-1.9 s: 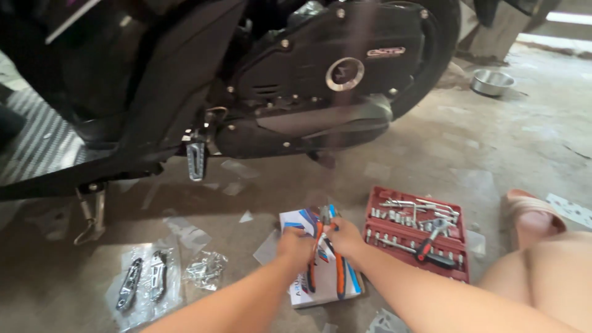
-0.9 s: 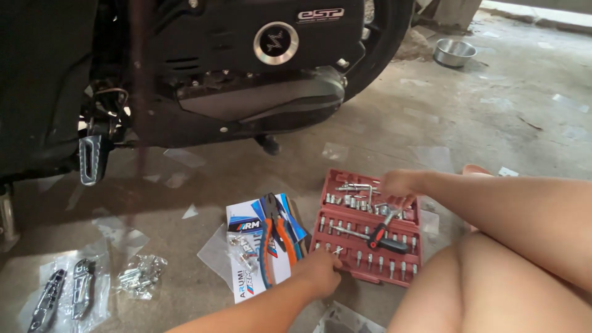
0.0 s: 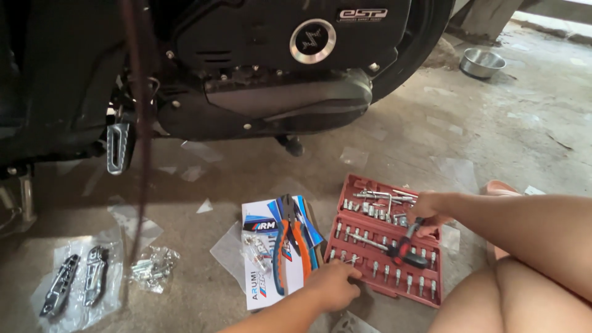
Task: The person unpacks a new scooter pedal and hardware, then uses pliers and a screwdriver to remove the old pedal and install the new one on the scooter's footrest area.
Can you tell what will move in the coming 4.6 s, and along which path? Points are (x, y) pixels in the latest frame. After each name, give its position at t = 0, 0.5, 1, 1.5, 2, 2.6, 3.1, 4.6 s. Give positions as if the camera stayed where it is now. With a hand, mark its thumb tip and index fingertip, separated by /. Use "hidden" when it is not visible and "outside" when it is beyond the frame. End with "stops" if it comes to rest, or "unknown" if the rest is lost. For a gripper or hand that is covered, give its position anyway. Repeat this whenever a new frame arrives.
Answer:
black-handled screwdriver: (392, 251) (391, 259) (324, 188) (114, 98) (72, 89) (70, 109) (73, 101) (79, 109)
old black and chrome foot pedal: (117, 148) (117, 148) (117, 148) (130, 146) (124, 142) (116, 143) (115, 139) (113, 139)
ratchet wrench with red and black handle: (407, 238) (401, 251) stops
left hand: (353, 290)/(355, 274) (345, 286)/(347, 276) (142, 245)/(158, 242) (122, 130)/(143, 130) (100, 122)/(131, 129) (100, 118)/(125, 130) (99, 115)/(123, 127) (96, 120)/(122, 131)
right hand: (409, 224)/(414, 223) (392, 268)/(396, 252) (321, 188)/(327, 194) (91, 110)/(114, 100) (68, 90)/(73, 84) (68, 103)/(71, 97) (68, 91)/(68, 84) (77, 107)/(78, 98)

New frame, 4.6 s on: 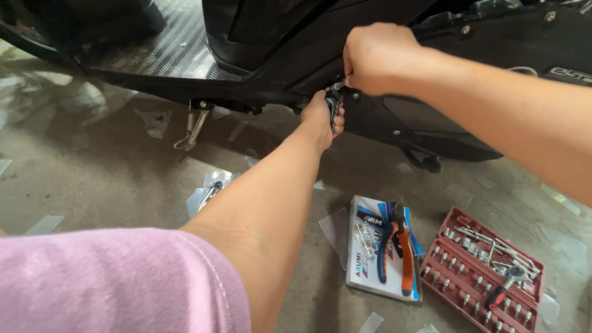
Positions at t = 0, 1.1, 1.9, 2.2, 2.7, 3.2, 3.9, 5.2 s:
black-handled screwdriver: (344, 83) (360, 95) (420, 158) (414, 167) (363, 124) (368, 113) (374, 122) (342, 245)
old black and chrome foot pedal: (332, 109) (330, 112) (334, 93) (336, 97) (338, 103) (338, 108) (335, 116) (332, 116)
small metal pivot pin: hidden hidden hidden hidden hidden hidden (328, 70) (324, 225)
left hand: (320, 90)/(339, 105) (320, 92)/(337, 106) (326, 80)/(321, 90) (332, 84)/(317, 92) (336, 87)/(326, 99) (333, 82)/(325, 89) (303, 54)/(303, 58) (317, 222)/(314, 222)
right hand: (354, 83)/(357, 77) (364, 102)/(366, 89) (416, 169)/(419, 151) (394, 163)/(392, 183) (340, 107)/(336, 115) (339, 104)/(345, 115) (343, 110)/(336, 120) (332, 243)/(344, 232)

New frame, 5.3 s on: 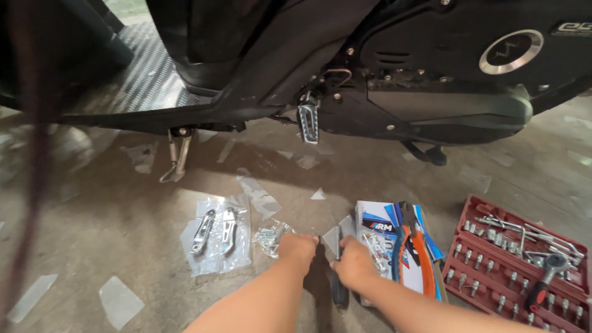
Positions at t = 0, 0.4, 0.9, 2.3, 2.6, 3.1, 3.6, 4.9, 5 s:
old black and chrome foot pedal: (308, 123) (308, 123) (307, 124) (307, 110) (309, 111) (307, 116) (306, 116) (312, 111) (314, 109)
left hand: (315, 240)/(310, 241) (305, 232)/(302, 230) (273, 101)/(290, 115) (291, 103)/(302, 109) (296, 106)/(297, 112) (308, 109)/(312, 113) (305, 113)/(310, 117) (307, 110)/(321, 113) (308, 109)/(322, 111)
right hand: (334, 264)/(342, 245) (338, 246)/(340, 236) (310, 93)/(294, 121) (299, 103)/(320, 95) (304, 112)/(320, 100) (308, 107)/(311, 93) (307, 109)/(310, 94) (294, 101)/(296, 124) (298, 97)/(298, 123)

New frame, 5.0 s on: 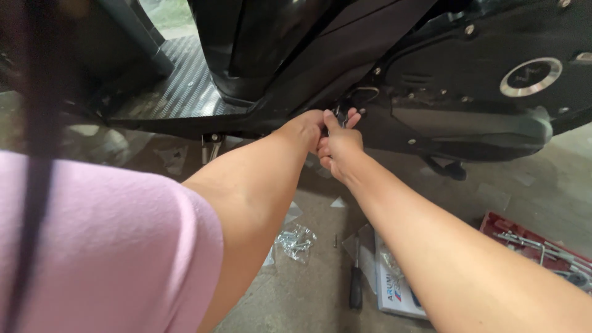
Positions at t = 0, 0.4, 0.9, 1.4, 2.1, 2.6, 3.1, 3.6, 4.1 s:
old black and chrome foot pedal: (338, 120) (340, 122) (340, 122) (346, 205) (337, 225) (343, 220) (359, 205) (362, 203) (354, 194)
left hand: (334, 121)/(347, 123) (336, 119)/(349, 119) (337, 119)/(348, 113) (334, 106)/(353, 102) (313, 182)/(336, 180) (324, 178)/(347, 177) (341, 167)/(364, 165) (354, 176)/(354, 178) (263, 204)/(263, 209)
right hand: (328, 111)/(327, 134) (328, 114)/(329, 134) (328, 114)/(332, 121) (331, 194)/(337, 224) (324, 221)/(329, 241) (334, 229)/(354, 231) (353, 218)/(371, 216) (354, 199)/(368, 186) (350, 182)/(356, 179)

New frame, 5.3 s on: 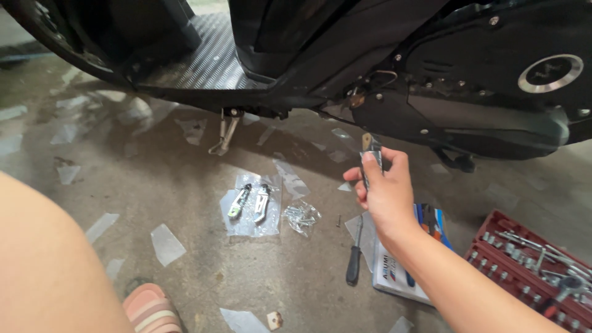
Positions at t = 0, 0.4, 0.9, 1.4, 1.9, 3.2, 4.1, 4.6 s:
old black and chrome foot pedal: (371, 163) (384, 171) (393, 178) (393, 180) (394, 181) (408, 158) (402, 162) (398, 159)
left hand: (180, 234)/(180, 233) (143, 245)/(147, 241) (275, 308)/(277, 310) (278, 308)/(278, 308) (282, 306)/(280, 301) (395, 141)/(398, 132) (325, 215)/(319, 227) (285, 318)/(282, 293)
right hand: (367, 153)/(373, 151) (381, 164)/(386, 161) (390, 171)/(394, 167) (391, 174)/(395, 171) (392, 175)/(396, 172) (397, 165)/(419, 134) (393, 173)/(403, 139) (390, 169)/(402, 137)

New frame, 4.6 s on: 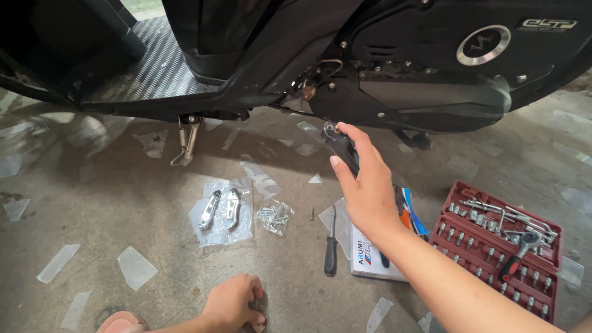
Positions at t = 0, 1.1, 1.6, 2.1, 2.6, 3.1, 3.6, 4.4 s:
old black and chrome foot pedal: (341, 148) (361, 145) (359, 154) (354, 159) (352, 192) (328, 230) (317, 210) (316, 221)
small square metal plate with hole: (259, 325) (261, 314) (306, 191) (332, 154) (306, 182) (298, 213) (301, 211) (307, 208)
left hand: (260, 322)/(255, 297) (257, 313)/(251, 313) (298, 187)/(306, 197) (320, 152)/(328, 149) (302, 193)/(303, 180) (292, 210)/(294, 209) (302, 205)/(301, 210) (311, 222)/(305, 210)
right hand: (334, 159)/(342, 126) (354, 157)/(364, 126) (352, 164)/(361, 134) (349, 167)/(358, 137) (347, 199)/(357, 177) (323, 233)/(334, 220) (314, 214)/(326, 201) (337, 176)/(333, 165)

